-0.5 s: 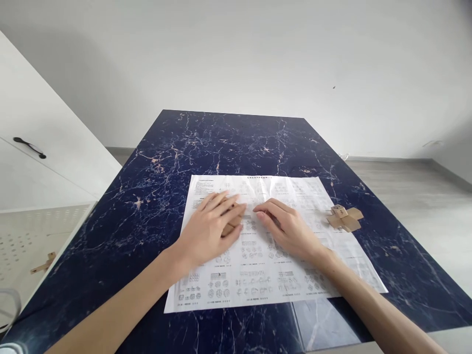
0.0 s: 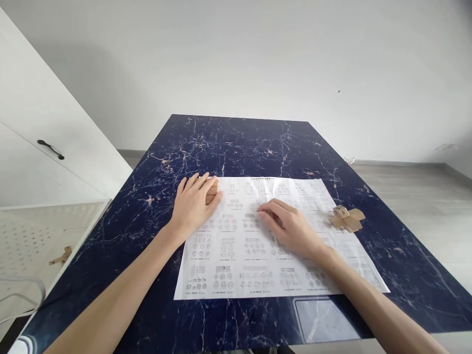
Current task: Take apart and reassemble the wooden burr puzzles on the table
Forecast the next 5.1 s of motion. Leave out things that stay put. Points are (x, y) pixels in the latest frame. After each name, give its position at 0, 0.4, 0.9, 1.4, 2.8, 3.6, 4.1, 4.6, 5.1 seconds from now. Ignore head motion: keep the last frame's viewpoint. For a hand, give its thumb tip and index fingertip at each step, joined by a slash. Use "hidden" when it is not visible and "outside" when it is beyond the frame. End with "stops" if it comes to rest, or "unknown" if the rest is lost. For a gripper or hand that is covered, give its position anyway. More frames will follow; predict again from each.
flat wooden slat with cross-shaped slot: (210, 194) (211, 194) (201, 190) stops
flat wooden slat with C-shaped notch: (209, 201) (210, 202) (198, 199) stops
notched pale wooden block: (347, 219) (347, 219) (346, 218) (345, 216) (241, 205) (239, 209) (247, 223) stops
notched pale wooden block: (347, 219) (347, 219) (346, 218) (345, 216) (241, 205) (239, 209) (246, 223) (246, 225) (246, 221)
notched pale wooden block marked 3: (345, 217) (345, 217) (345, 217) (345, 217) (241, 204) (239, 207) (242, 223) (242, 224) (242, 219)
left hand: (221, 192)/(217, 179) (224, 197)/(219, 178) (239, 219)/(244, 201) (244, 229)/(254, 212) (251, 214)/(244, 193) (252, 219)/(242, 197) (255, 241)/(255, 199) (257, 244)/(254, 204) (258, 241)/(252, 206)
right hand: (264, 214)/(258, 216) (262, 215)/(258, 219) (324, 219)/(315, 211) (331, 220)/(336, 208) (254, 210)/(256, 205) (252, 219)/(251, 209) (253, 209)/(264, 228) (255, 209)/(259, 230) (256, 214)/(253, 224)

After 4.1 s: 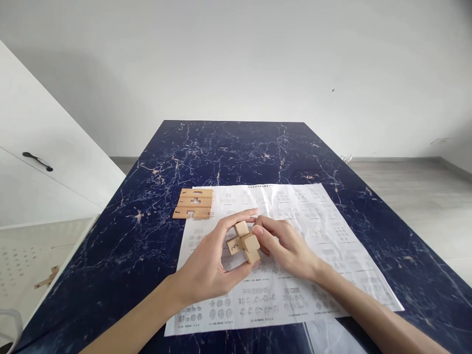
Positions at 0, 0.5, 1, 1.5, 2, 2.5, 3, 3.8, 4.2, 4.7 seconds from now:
notched pale wooden block: (246, 243) (246, 246) (247, 244) (246, 239) (241, 246) (239, 240) (239, 239) (235, 230) (239, 244) (254, 225)
notched pale wooden block: (245, 243) (245, 245) (244, 240) (243, 236) (241, 235) (241, 231) (240, 228) (234, 226) (239, 244) (254, 225)
notched pale wooden block marked 3: (240, 244) (240, 246) (240, 240) (242, 235) (238, 244) (237, 241) (237, 238) (235, 230) (239, 244) (253, 225)
left hand: (256, 263)/(254, 216) (258, 268)/(253, 223) (259, 265)/(251, 223) (257, 258)/(248, 217) (256, 261)/(247, 214) (256, 252)/(249, 225) (255, 248)/(247, 225) (245, 227)/(247, 248) (239, 216)/(245, 266) (243, 229)/(237, 221)
right hand: (252, 228)/(265, 247) (254, 229)/(260, 251) (256, 234)/(252, 243) (254, 235)/(251, 239) (244, 251)/(249, 259) (245, 248)/(244, 256) (246, 246)/(252, 259) (244, 244)/(249, 255) (246, 257)/(244, 224) (265, 214)/(248, 227)

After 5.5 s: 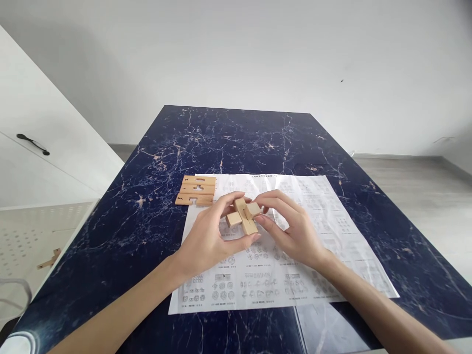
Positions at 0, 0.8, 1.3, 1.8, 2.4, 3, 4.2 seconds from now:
notched pale wooden block: (246, 216) (246, 219) (243, 211) (243, 213) (204, 186) (193, 216) (193, 211)
notched pale wooden block: (245, 214) (245, 216) (245, 205) (246, 207) (253, 194) (254, 195) (247, 218)
notched pale wooden block marked 3: (243, 214) (244, 217) (242, 210) (242, 213) (248, 203) (249, 204) (238, 212)
left hand: (260, 237)/(245, 196) (261, 239)/(249, 202) (254, 220)/(246, 196) (253, 221)/(244, 195) (225, 190)/(208, 178) (193, 207)/(183, 216) (253, 222)/(228, 262)
right hand: (258, 216)/(251, 209) (257, 218)/(252, 211) (246, 228)/(249, 224) (244, 229)/(247, 242) (250, 213)/(248, 227) (253, 213)/(251, 227) (246, 224)/(259, 236)

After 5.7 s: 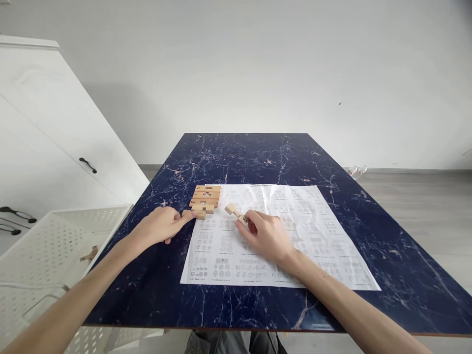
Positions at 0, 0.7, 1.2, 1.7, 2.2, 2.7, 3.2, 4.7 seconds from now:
flat wooden slat with oval slot: (208, 188) (208, 188) (208, 188) (208, 188) (211, 184) (231, 186) (263, 201) (250, 192)
flat wooden slat with cross-shaped slot: (206, 195) (206, 195) (206, 195) (206, 195) (209, 190) (231, 191) (264, 210) (260, 205)
flat wooden slat with C-shaped notch: (204, 202) (204, 202) (204, 202) (204, 202) (207, 198) (228, 200) (262, 220) (271, 225)
notched pale wooden block marked 3: (236, 213) (209, 224) (198, 222) stops
left hand: (199, 212)/(174, 235) (206, 230)/(207, 221) (195, 227)/(196, 219) (199, 199)/(198, 189) (203, 196)/(209, 184) (227, 199)/(232, 189) (260, 221)/(265, 207) (251, 193)/(252, 200)
right hand: (239, 222)/(252, 232) (231, 236)/(232, 228) (234, 232)/(232, 231) (234, 233)/(232, 234) (233, 233)/(232, 234) (235, 231)/(235, 235) (274, 187)/(272, 200) (277, 189)/(279, 203)

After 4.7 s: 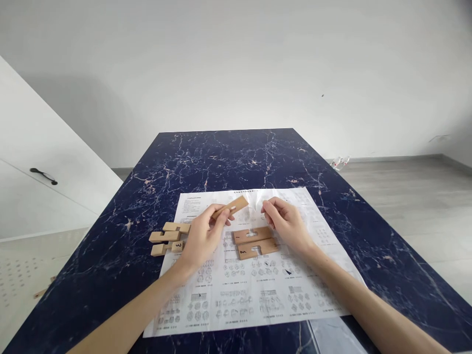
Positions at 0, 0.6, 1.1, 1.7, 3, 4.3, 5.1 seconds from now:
flat wooden slat with oval slot: (231, 208) (225, 204) (225, 204) (223, 204) (240, 210) (230, 208) (240, 218)
flat wooden slat with C-shaped notch: (257, 248) (254, 251) (256, 251) (252, 250) (250, 223) (244, 217) (240, 220)
left hand: (231, 211)/(234, 218) (223, 205)/(229, 215) (222, 206)/(228, 215) (219, 207)/(227, 211) (235, 226)/(243, 210) (236, 225)/(235, 200) (239, 231)/(243, 216)
right hand: (262, 202)/(266, 219) (243, 257)/(245, 242) (245, 262)/(248, 248) (240, 261)/(245, 254) (249, 219)/(244, 232) (249, 221)/(253, 240) (248, 224)/(249, 244)

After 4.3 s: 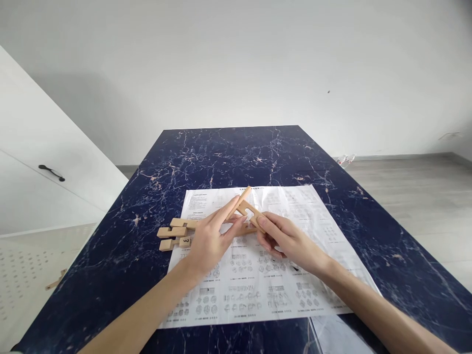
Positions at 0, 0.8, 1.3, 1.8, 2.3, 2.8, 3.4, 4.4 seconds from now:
flat wooden slat with oval slot: (237, 204) (248, 214) (254, 218) (255, 217) (255, 215) (260, 210) (273, 195) (264, 206)
flat wooden slat with cross-shaped slot: (249, 229) (249, 229) (249, 229) (249, 229) (249, 229) (249, 229) (254, 230) (238, 223)
flat wooden slat with C-shaped notch: (252, 213) (248, 216) (248, 213) (250, 211) (250, 208) (256, 203) (271, 191) (258, 202)
left hand: (243, 221)/(243, 196) (246, 227)/(251, 212) (251, 234)/(258, 215) (249, 231)/(252, 219) (249, 229)/(252, 216) (247, 226)/(246, 212) (253, 233)/(244, 238) (234, 209)/(236, 224)
right hand: (257, 217)/(261, 236) (256, 220)/(257, 240) (257, 219)/(256, 240) (257, 220)/(253, 236) (256, 220)/(251, 239) (262, 213)/(255, 228) (276, 200)/(266, 210) (266, 206)/(271, 225)

